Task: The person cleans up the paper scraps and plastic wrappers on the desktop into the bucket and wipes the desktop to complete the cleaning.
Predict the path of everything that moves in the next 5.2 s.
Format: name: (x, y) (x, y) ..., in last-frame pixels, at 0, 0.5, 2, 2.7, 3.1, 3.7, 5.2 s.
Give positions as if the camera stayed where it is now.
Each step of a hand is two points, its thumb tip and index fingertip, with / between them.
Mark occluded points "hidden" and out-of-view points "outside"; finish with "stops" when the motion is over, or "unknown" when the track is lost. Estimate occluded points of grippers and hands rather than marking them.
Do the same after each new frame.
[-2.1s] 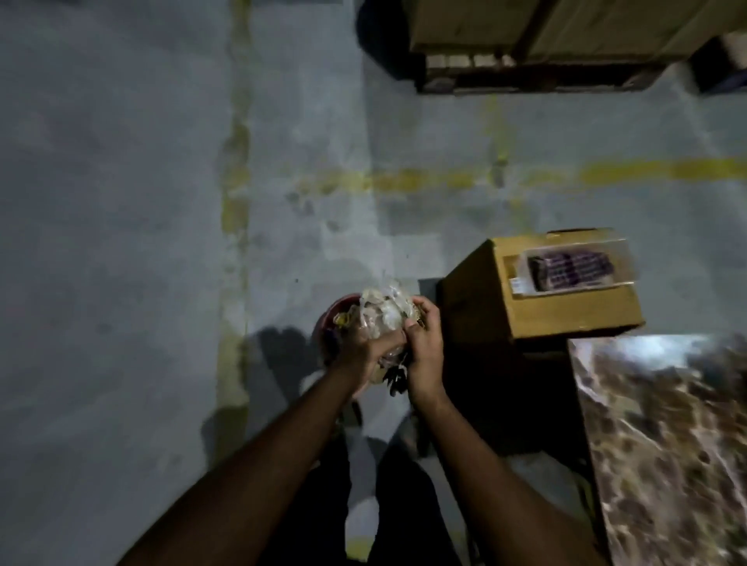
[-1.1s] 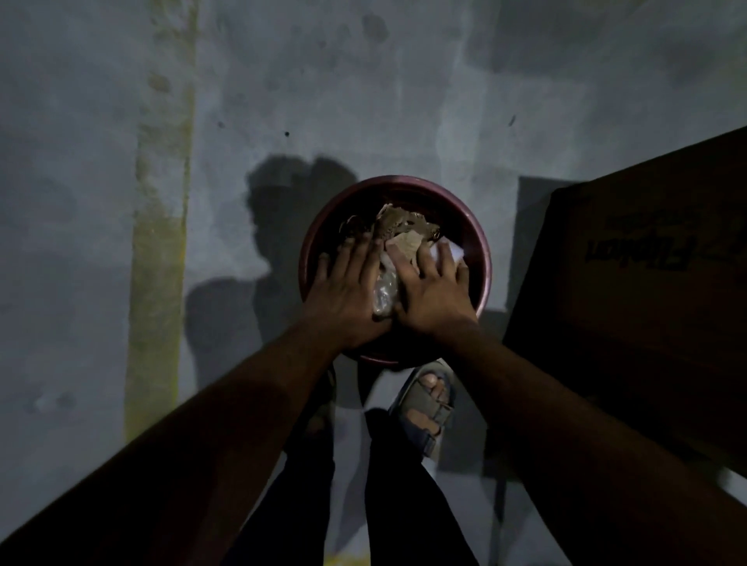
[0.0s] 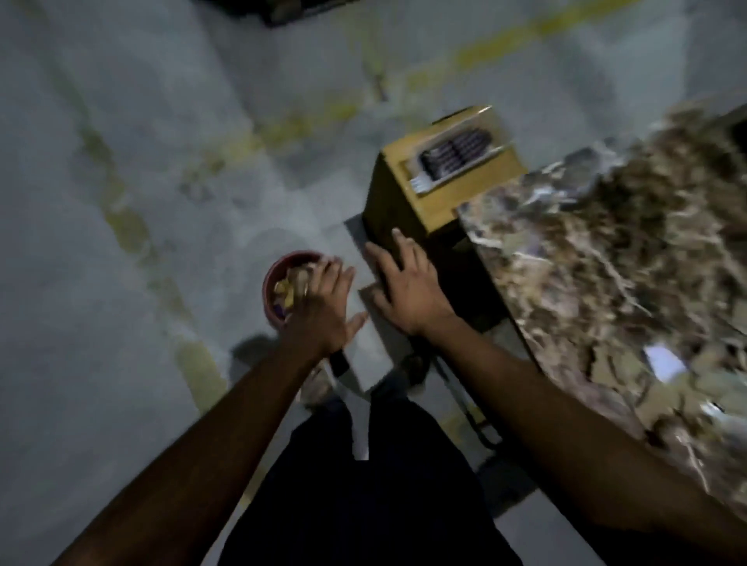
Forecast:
bunch of cardboard and white paper scraps: (659, 379) (659, 379) (681, 350) outside outside (733, 368) (703, 375)
small bunch of brown cardboard scraps: hidden outside outside outside outside outside (739, 404)
left hand: (364, 316)/(349, 270) (617, 389)/(631, 336) (690, 322)/(707, 291) (584, 274)/(559, 230) (615, 292)/(594, 252) (701, 343)/(693, 304) outside
right hand: (373, 290)/(373, 241) (661, 414)/(697, 381) outside (661, 299)/(660, 275) (650, 305)/(650, 278) outside outside

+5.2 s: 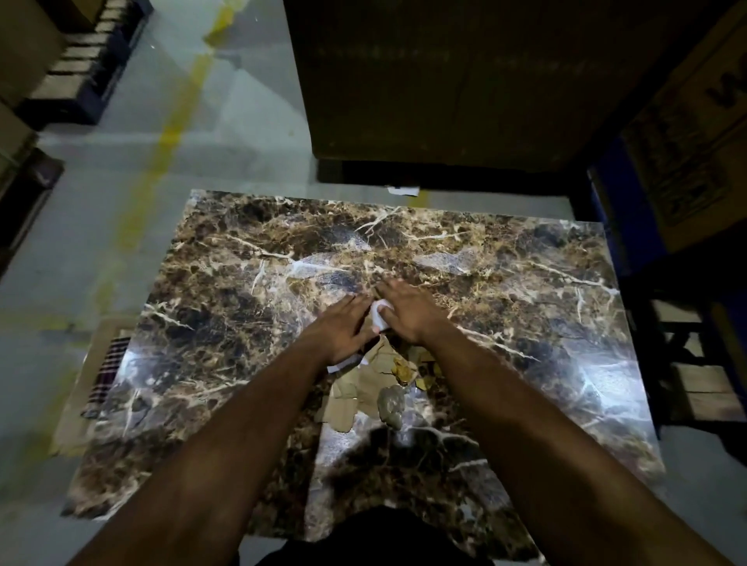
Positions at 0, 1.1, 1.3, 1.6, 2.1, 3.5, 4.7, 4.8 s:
bunch of cardboard and white paper scraps: (373, 373) (369, 361) (369, 367) (370, 358) (368, 354) (369, 355) (408, 373) (406, 376)
small bunch of brown cardboard scraps: (404, 371) (394, 364) (396, 370) hidden hidden hidden (394, 354) (394, 354)
left hand: (379, 326)/(369, 294) (358, 416)/(339, 319) (342, 424)/(343, 318) (363, 413)/(368, 311) (370, 405)/(369, 318) (360, 368)/(365, 356) (381, 386)/(387, 376) (389, 395)/(397, 383)
right hand: (379, 308)/(380, 283) (386, 407)/(383, 314) (410, 431)/(400, 324) (378, 422)/(371, 317) (361, 411)/(377, 317) (368, 373)/(367, 369) (423, 378)/(418, 361) (415, 383)/(408, 363)

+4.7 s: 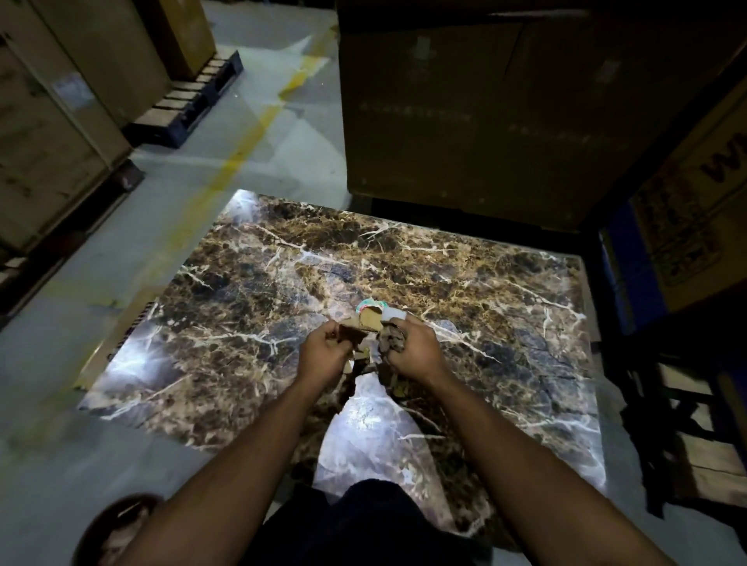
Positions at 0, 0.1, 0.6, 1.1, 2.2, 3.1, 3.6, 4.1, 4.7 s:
bunch of cardboard and white paper scraps: (373, 338) (370, 339) (280, 352) (0, 533) (101, 562) (115, 555) (127, 547) stops
left hand: (350, 348)/(355, 337) (355, 355)/(363, 345) (268, 369)/(264, 363) outside outside (131, 565)/outside outside (44, 525)/(30, 488) (328, 410)/(319, 366)
right hand: (385, 345)/(384, 332) (376, 345)/(374, 330) (277, 356)/(271, 346) (8, 522)/outside outside/(91, 551) outside/(98, 558) outside/(36, 558) (59, 515)/(74, 457) (401, 419)/(430, 381)

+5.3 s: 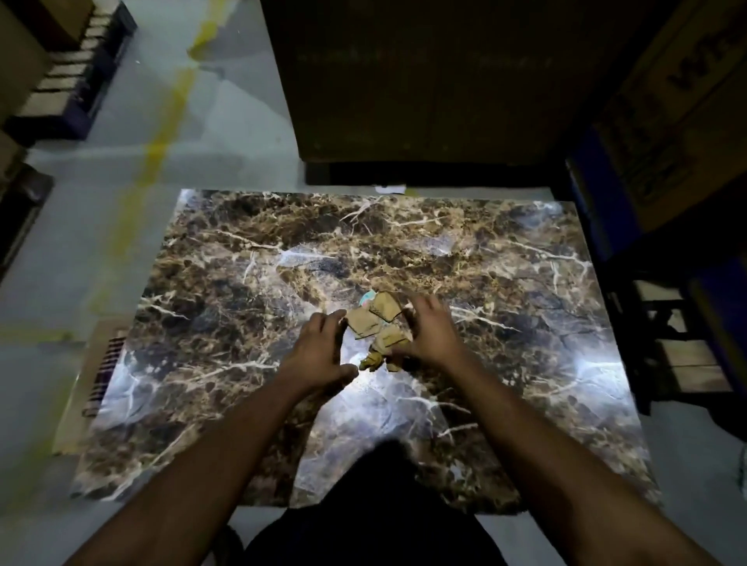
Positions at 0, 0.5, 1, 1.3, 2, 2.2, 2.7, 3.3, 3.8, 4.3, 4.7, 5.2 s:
small bunch of brown cardboard scraps: (381, 330) (382, 334) (370, 331) (379, 333) (400, 338) (449, 340) (476, 379) (328, 373) (297, 399) (306, 456) outside outside
left hand: (359, 373)/(341, 311) (366, 361)/(352, 304) (351, 347)/(368, 316) (345, 351)/(356, 325) (339, 357)/(353, 335) (367, 359)/(370, 338) (412, 381)/(412, 344) (232, 415)/(211, 385) (241, 404)/(231, 376) (278, 451)/(283, 429) outside outside
right hand: (387, 350)/(406, 289) (373, 383)/(392, 301) (356, 361)/(369, 313) (360, 346)/(373, 331) (398, 326)/(404, 325) (447, 321)/(461, 325) (478, 354)/(487, 363) (322, 352)/(330, 357) (297, 374)/(299, 382) (300, 425)/(305, 439) outside outside

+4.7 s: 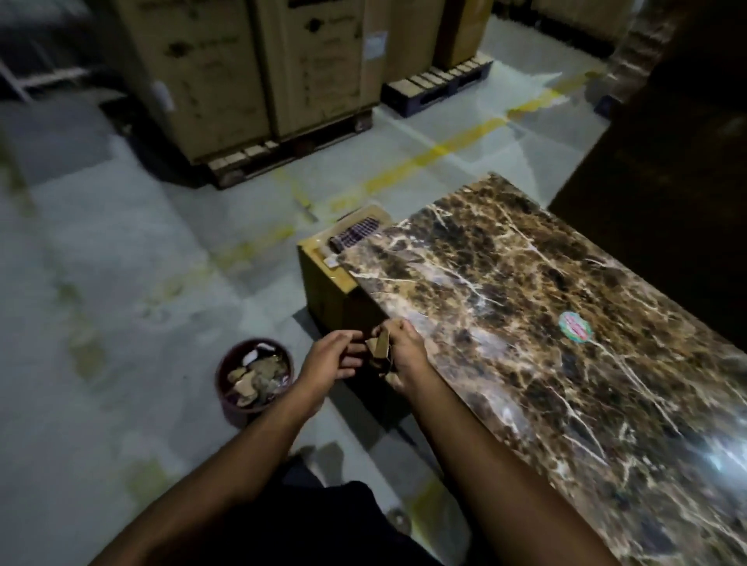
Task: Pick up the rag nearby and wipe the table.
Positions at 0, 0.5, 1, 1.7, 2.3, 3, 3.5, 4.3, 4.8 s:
small bunch of brown cardboard scraps: (381, 347) (211, 343) (232, 343) (234, 373) (254, 378) (229, 342) hidden hidden hidden
left hand: (347, 336)/(364, 339) (157, 376)/(163, 374) (194, 374)/(200, 373) (233, 387)/(224, 377) (255, 381)/(243, 368) (218, 355)/(216, 333) (297, 284)/(308, 254) (395, 241)/(403, 222) (347, 223)/(344, 229)
right hand: (381, 328)/(385, 333) (222, 333)/(221, 331) (230, 350)/(232, 348) (239, 375)/(240, 356) (251, 384)/(249, 363) (232, 342)/(235, 328) (338, 289)/(350, 262) (445, 253)/(455, 240) (370, 218)/(374, 208)

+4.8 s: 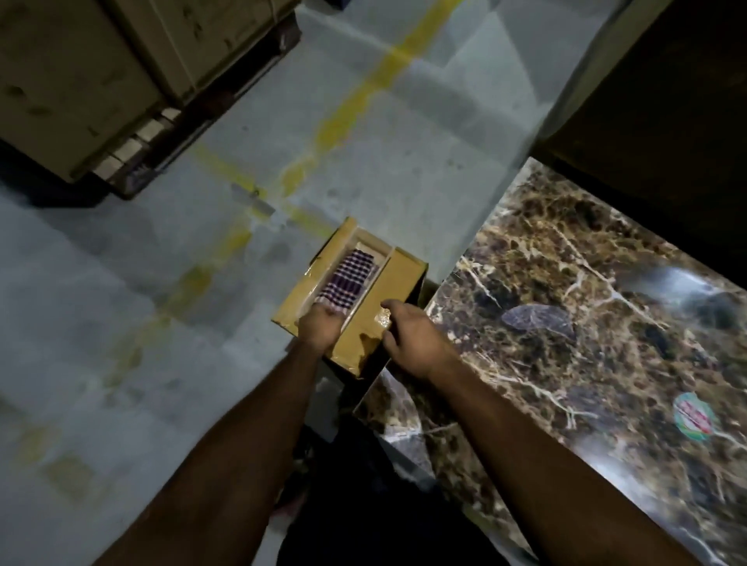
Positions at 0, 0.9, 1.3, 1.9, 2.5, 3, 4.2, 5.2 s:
purple checkered rag: (348, 279) (352, 270) (449, 281) outside outside outside (678, 472) (568, 219)
left hand: (343, 313)/(339, 317) (349, 278)/(348, 269) (437, 291)/(451, 271) outside outside outside (652, 454)/(715, 439) (535, 217)/(552, 185)
right hand: (387, 332)/(385, 303) (382, 300)/(381, 271) (460, 307)/(454, 273) outside outside outside (739, 479)/(723, 448) (600, 221)/(617, 212)

